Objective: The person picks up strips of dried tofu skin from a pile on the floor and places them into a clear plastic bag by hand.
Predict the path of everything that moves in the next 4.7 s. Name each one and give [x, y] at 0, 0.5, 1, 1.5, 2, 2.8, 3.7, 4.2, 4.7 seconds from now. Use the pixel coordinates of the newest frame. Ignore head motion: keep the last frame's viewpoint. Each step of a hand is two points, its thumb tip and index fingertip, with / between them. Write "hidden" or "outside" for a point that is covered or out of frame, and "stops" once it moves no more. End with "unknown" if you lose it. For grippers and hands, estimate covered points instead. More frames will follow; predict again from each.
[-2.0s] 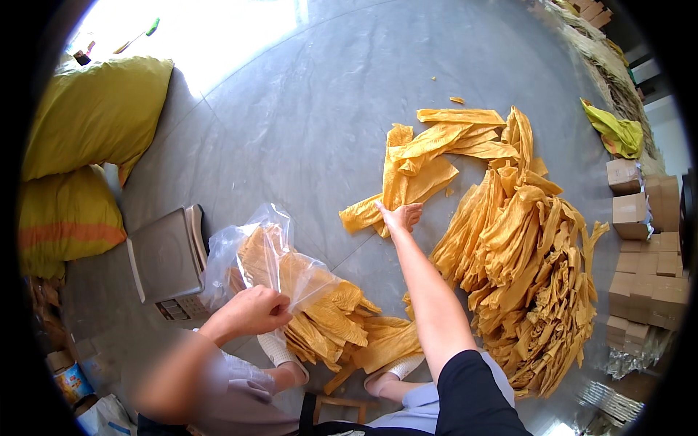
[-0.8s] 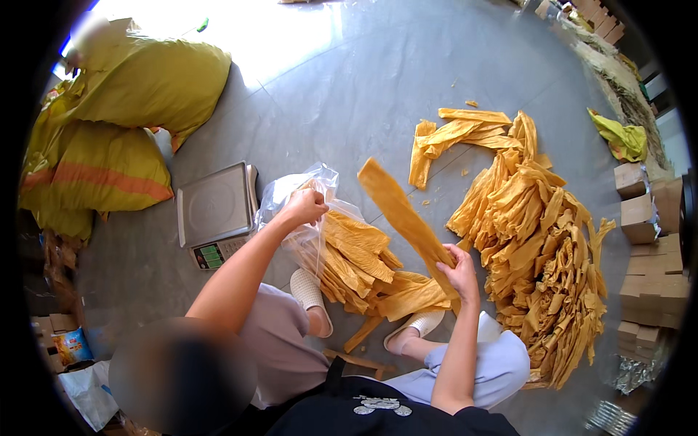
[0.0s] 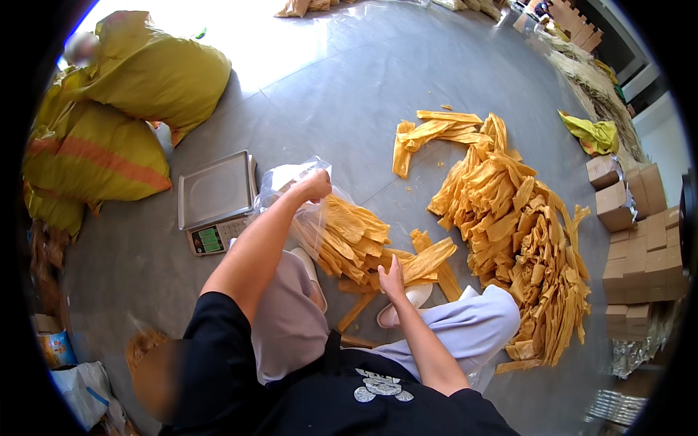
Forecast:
clear plastic bag: [294, 199] [296, 178] [300, 180] [294, 182] [308, 178] stops
bundle of wide tofu skin strips: hidden hidden hidden hidden hidden hidden [484, 187] [482, 189] [482, 209]
left hand: [325, 186]/[326, 192] [321, 167]/[321, 170] [317, 184]/[315, 185] [312, 194]/[310, 191] [303, 188]/[309, 176] [296, 249]/[304, 229] [343, 212]/[342, 190] [371, 199]/[370, 176] [373, 208]/[373, 187]
right hand: [379, 266]/[393, 252] [366, 234]/[382, 233] [409, 259]/[432, 248] [599, 379]/[595, 381] [563, 317]/[572, 317] [537, 299]/[552, 288] [487, 192]/[513, 188] [467, 194]/[498, 203] [460, 237]/[487, 217]

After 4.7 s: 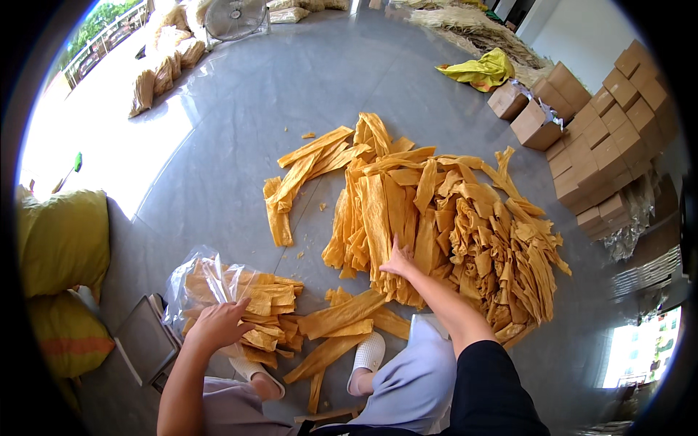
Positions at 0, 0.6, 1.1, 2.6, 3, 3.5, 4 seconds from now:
bundle of wide tofu skin strips: [387, 231] [384, 250] [384, 258] [291, 282] [242, 385] [300, 370] [285, 382]
left hand: [252, 328]/[244, 301] [247, 331]/[240, 305] [250, 327]/[243, 300] [225, 311]/[186, 260] [187, 357]/[232, 326] [294, 380]/[298, 358] [300, 392]/[298, 377]
right hand: [379, 270]/[398, 233] [369, 299]/[390, 259] [372, 267]/[407, 237] [336, 304]/[331, 247] [287, 402]/[272, 344] [325, 401]/[328, 357] [316, 412]/[322, 359]

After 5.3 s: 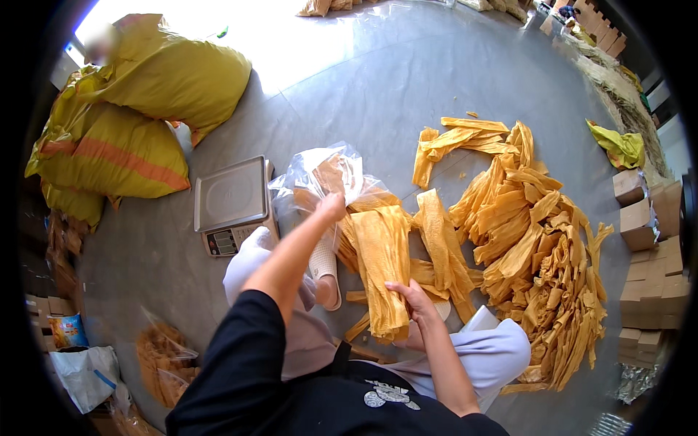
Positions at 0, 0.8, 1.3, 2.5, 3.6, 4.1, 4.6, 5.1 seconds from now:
clear plastic bag: [325, 183] [329, 177] [336, 173] [329, 174] [352, 169] [354, 171] [348, 172] [345, 172]
bundle of wide tofu skin strips: [383, 267] [340, 246] [340, 245] hidden hidden hidden hidden hidden
small bunch of tofu skin strips: [443, 249] [443, 249] [443, 249] [401, 242] hidden hidden hidden hidden
bundle of dried tofu skin strips: hidden hidden hidden [502, 216] [502, 216] [494, 222] [477, 235] [475, 236]
left hand: [339, 211]/[340, 208] [321, 227]/[322, 230] [327, 217]/[339, 225] [337, 205]/[351, 196] [339, 208]/[355, 206] [339, 209]/[351, 211] [336, 207]/[349, 209] [333, 207]/[348, 209]
right hand: [388, 285]/[386, 275] [330, 258]/[333, 227] [326, 241]/[337, 220] [408, 262]/[409, 247] [491, 208]/[512, 211] [488, 233]/[510, 249] [455, 248]/[482, 257] [480, 238]/[480, 250]

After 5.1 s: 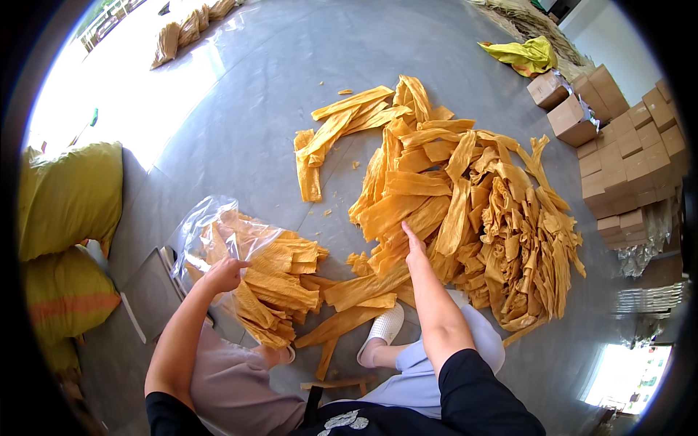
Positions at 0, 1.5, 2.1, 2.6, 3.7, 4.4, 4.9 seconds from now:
clear plastic bag: [221, 240] [206, 244] [217, 242] [224, 238] stops
bundle of dried tofu skin strips: [397, 221] [292, 292] [275, 245] hidden hidden hidden hidden
thick bundle of tofu skin strips: hidden hidden hidden [447, 228] [451, 225] [436, 229] [427, 233]
left hand: [233, 275]/[250, 266] [233, 267]/[246, 251] [245, 277]/[256, 263] stops
right hand: [402, 223]/[410, 231] [323, 313]/[317, 296] [284, 241]/[289, 229] [346, 203]/[368, 190] [450, 228]/[466, 224] [414, 246]/[444, 224] [412, 244]/[440, 246]

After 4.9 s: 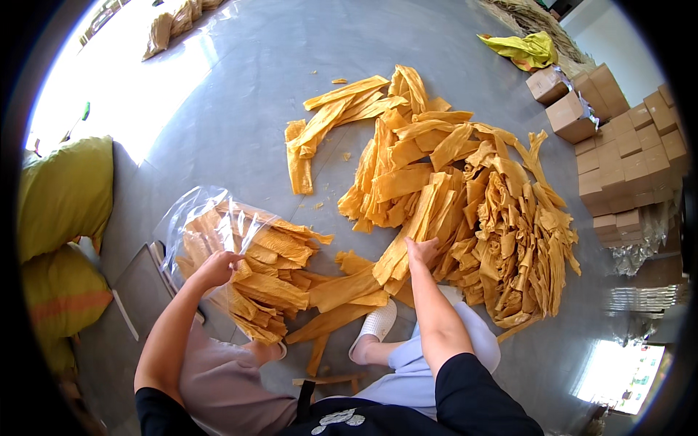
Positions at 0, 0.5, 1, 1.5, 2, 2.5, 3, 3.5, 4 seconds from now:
clear plastic bag: [214, 232] [200, 236] [195, 237] [195, 241] [198, 236] [203, 233] [213, 234] [219, 230] [229, 225]
thick bundle of tofu skin strips: [421, 229] [344, 232] [253, 299] [238, 319] [222, 288] [202, 275] stops
left hand: [225, 270]/[244, 259] [224, 257]/[237, 242] [219, 251]/[227, 232] [235, 256]/[248, 243] [237, 254]/[243, 244] [246, 260]/[251, 249] [212, 262]/[195, 259] [248, 290]/[238, 274] [252, 286]/[247, 272]
right hand: [406, 238]/[434, 241] [354, 258]/[385, 244] [329, 307]/[325, 282] [294, 299]/[289, 275] [287, 266]/[282, 246] [260, 250]/[265, 232] [313, 250]/[338, 239] [290, 232]/[317, 226] [405, 186]/[424, 193]

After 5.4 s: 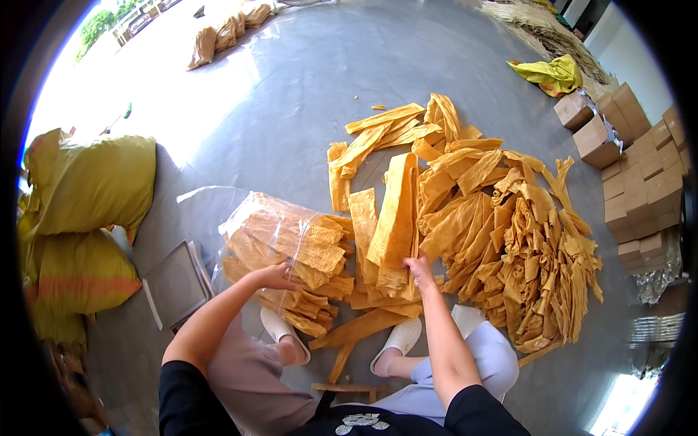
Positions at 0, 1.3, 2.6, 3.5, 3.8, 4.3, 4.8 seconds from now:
clear plastic bag: [265, 238] [248, 240] [249, 242] [262, 244] [251, 242] [253, 242] [263, 239]
stack of flat tofu skin strips: [397, 218] [333, 300] [309, 295] [314, 306] hidden hidden hidden
wide dried tofu skin strip: [365, 234] [365, 234] [365, 234] [371, 237] [352, 248] [334, 282] hidden
left hand: [298, 286]/[290, 271] [289, 262]/[286, 266] [283, 275]/[281, 279] [292, 274]/[289, 278] [285, 266]/[289, 272] stops
right hand: [404, 262]/[402, 250] [358, 324]/[349, 314] [313, 301]/[313, 295] [368, 257]/[374, 253] [370, 271]/[365, 259] [334, 284]/[338, 270] [305, 251]/[304, 244]

